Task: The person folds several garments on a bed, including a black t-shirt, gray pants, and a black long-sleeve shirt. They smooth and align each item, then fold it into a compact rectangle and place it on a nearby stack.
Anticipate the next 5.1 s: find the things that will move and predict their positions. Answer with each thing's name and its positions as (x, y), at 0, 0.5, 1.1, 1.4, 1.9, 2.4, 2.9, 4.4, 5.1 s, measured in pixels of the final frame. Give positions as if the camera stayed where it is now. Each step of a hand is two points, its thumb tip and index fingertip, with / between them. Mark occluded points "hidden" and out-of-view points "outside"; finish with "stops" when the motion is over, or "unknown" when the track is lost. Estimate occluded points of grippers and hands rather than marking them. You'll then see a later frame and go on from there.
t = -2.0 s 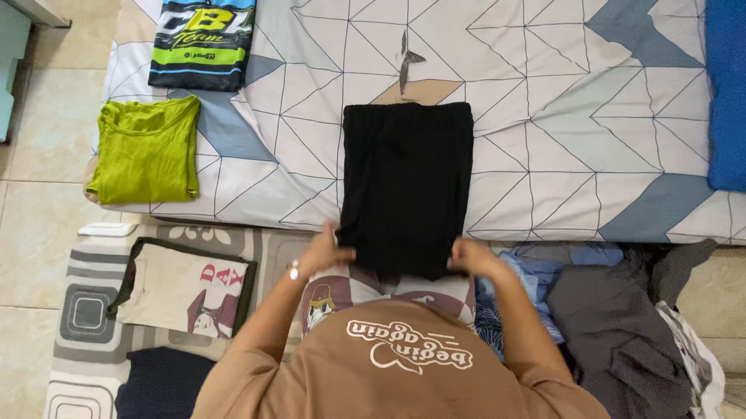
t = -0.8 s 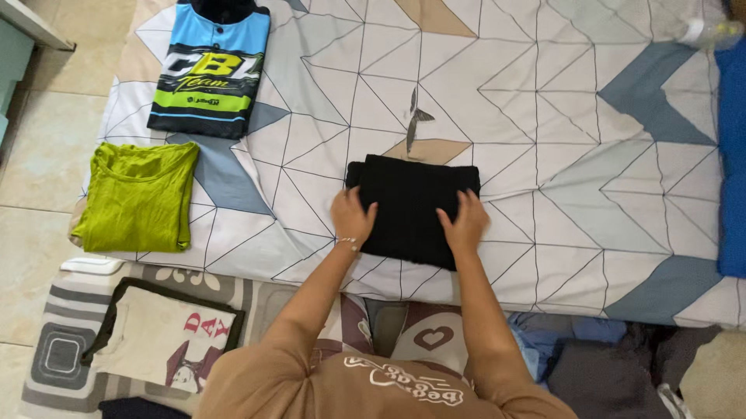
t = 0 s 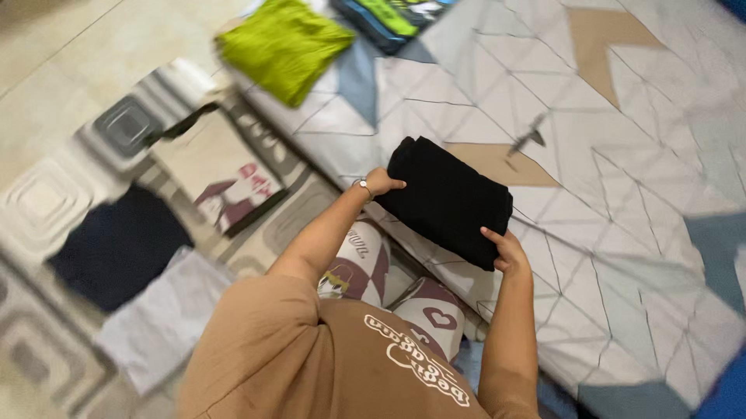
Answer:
black folded garment: (446, 203) (279, 196) (98, 224) (104, 245) stops
gray pants: outside outside outside outside outside outside outside (480, 282) (498, 208)
left hand: (406, 185)/(395, 180) (222, 212)/(210, 203) (43, 279)/(1, 285) (66, 286)/(20, 285) (140, 231)/(112, 215) (312, 186)/(314, 164) (429, 270)/(447, 255) (450, 175)/(458, 174) (439, 205)/(471, 164)
right hand: (483, 229)/(488, 220) (325, 204)/(322, 179) (168, 201)/(173, 173) (191, 212)/(182, 188) (255, 191)/(248, 168) (434, 256)/(448, 242) (487, 393)/(509, 394) (420, 378)/(474, 373) (537, 248)/(545, 238)

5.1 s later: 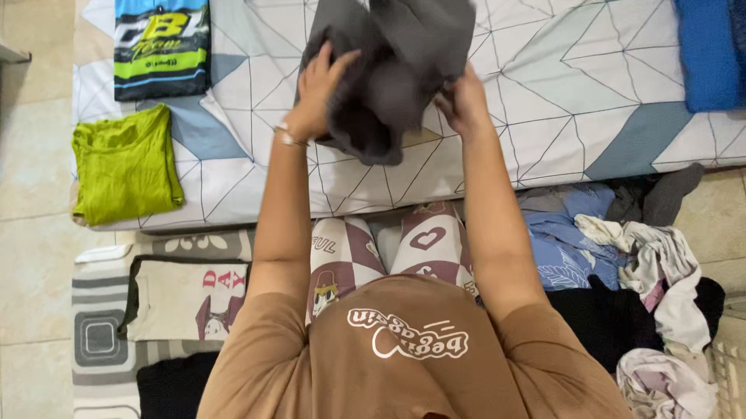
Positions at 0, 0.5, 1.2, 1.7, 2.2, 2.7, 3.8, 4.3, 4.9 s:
gray pants: (390, 72) (372, 106) (372, 113) (370, 116) (367, 111) (394, 90) (387, 114) (387, 100) (386, 100)
left hand: (347, 121)/(331, 61) (388, 185)/(380, 164) (312, 168)/(302, 141) (359, 202)/(356, 174) (334, 187)/(325, 170) (296, 130)/(288, 106) (373, 203)/(363, 181) (384, 172)/(381, 149) (395, 182)/(396, 167)
right hand: (451, 70)/(452, 55) (418, 197)/(438, 156) (450, 138)/(453, 135) (426, 197)/(425, 184) (432, 169)/(431, 165) (460, 109)/(463, 90) (440, 173)/(446, 148) (421, 163)/(414, 138) (418, 161)/(417, 152)

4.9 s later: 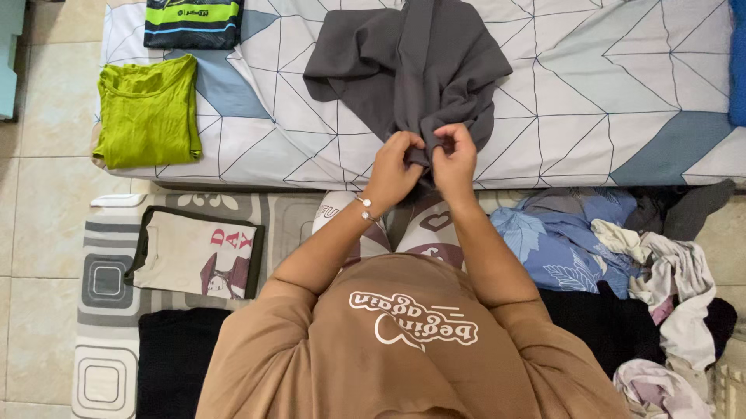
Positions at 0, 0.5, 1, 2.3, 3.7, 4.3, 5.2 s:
left hand: (413, 161)/(416, 146) (420, 153)/(410, 127) (416, 153)/(421, 135) (420, 95)/(418, 84) (353, 131)/(361, 112) (374, 160)/(373, 153) (409, 136)/(410, 119)
right hand: (439, 143)/(440, 133) (441, 140)/(444, 127) (437, 143)/(439, 123) (437, 146)/(464, 127) (488, 132)/(499, 119) (449, 165)/(449, 139) (423, 151)/(430, 127)

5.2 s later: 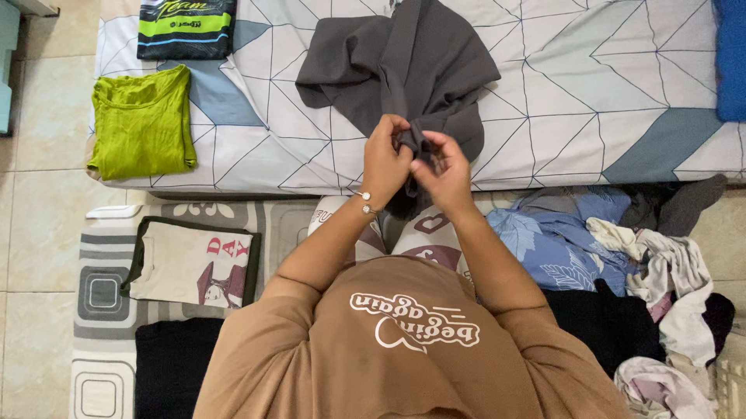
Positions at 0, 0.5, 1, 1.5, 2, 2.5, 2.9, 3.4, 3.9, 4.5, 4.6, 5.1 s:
gray pants: (406, 81) (411, 85) (413, 84) (421, 93) (419, 95) (412, 87) (414, 83) (411, 76) (412, 90) (423, 48) (442, 2) outside
left hand: (403, 143)/(404, 126) (416, 150)/(421, 135) (402, 130)/(403, 125) (391, 120)/(390, 118) (371, 129)/(372, 123) (443, 163)/(443, 155) (442, 155)/(441, 147) (446, 121)/(439, 110) (400, 41)/(396, 35) outside outside outside
right hand: (417, 157)/(424, 134) (441, 143)/(442, 124) (446, 166)/(441, 144) (425, 199)/(455, 163) (507, 154)/(509, 137) (458, 153)/(459, 138) (458, 145)/(454, 131) (464, 115)/(475, 113) (413, 161)/(436, 141) outside outside outside

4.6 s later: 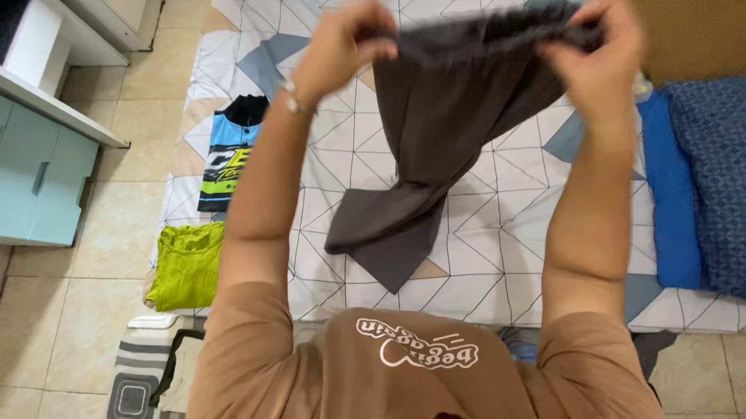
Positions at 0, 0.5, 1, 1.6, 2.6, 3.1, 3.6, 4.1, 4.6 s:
gray pants: (431, 140) (411, 125) (410, 141) (398, 136) (535, 84) (443, 199) (431, 207) (416, 203) (404, 197)
left hand: (395, 55)/(386, 36) (357, 8)/outside (381, 52)/(377, 48) outside/(397, 6) unknown
right hand: (547, 60)/(574, 41) (516, 47)/(538, 4) (483, 53)/(494, 18) (435, 136)/(434, 132) (643, 58)/(660, 34) (438, 254)/(441, 221) (460, 239)/(478, 230) (535, 231)/(528, 245) (396, 218)/(398, 219)

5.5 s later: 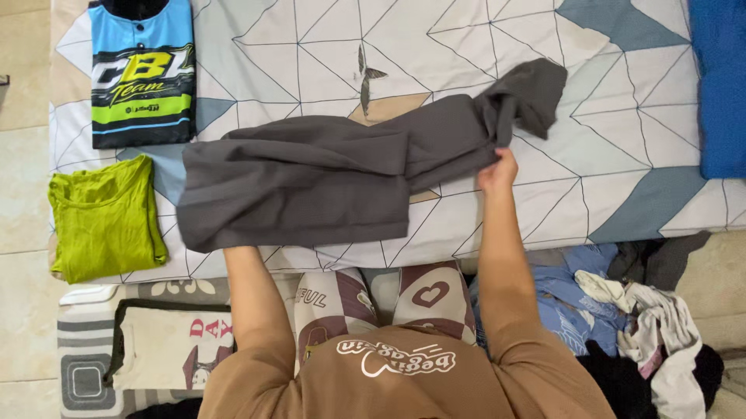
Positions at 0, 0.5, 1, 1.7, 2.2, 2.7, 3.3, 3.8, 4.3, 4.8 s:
gray pants: (356, 175) (340, 173) (346, 159) (428, 143) (367, 158) (392, 156) (386, 149) (401, 144) (392, 156) (361, 151)
left hand: (225, 176)/(224, 169) (183, 163)/(183, 156) (169, 151)/(163, 144) (339, 97)/(342, 84) (133, 187)/(153, 162) (223, 178)/(191, 181) (360, 155)/(345, 131) (334, 138)/(311, 121) (398, 185)/(389, 165) (428, 202)/(416, 172)
right hand: (487, 147)/(488, 149) (537, 140)/(534, 142) (556, 144)/(560, 146) (526, 156)/(523, 161) (467, 158)/(489, 146) (553, 163)/(599, 164) (560, 143)/(587, 146) (613, 111)/(614, 113) (562, 145)/(547, 157) (431, 108)/(451, 92)

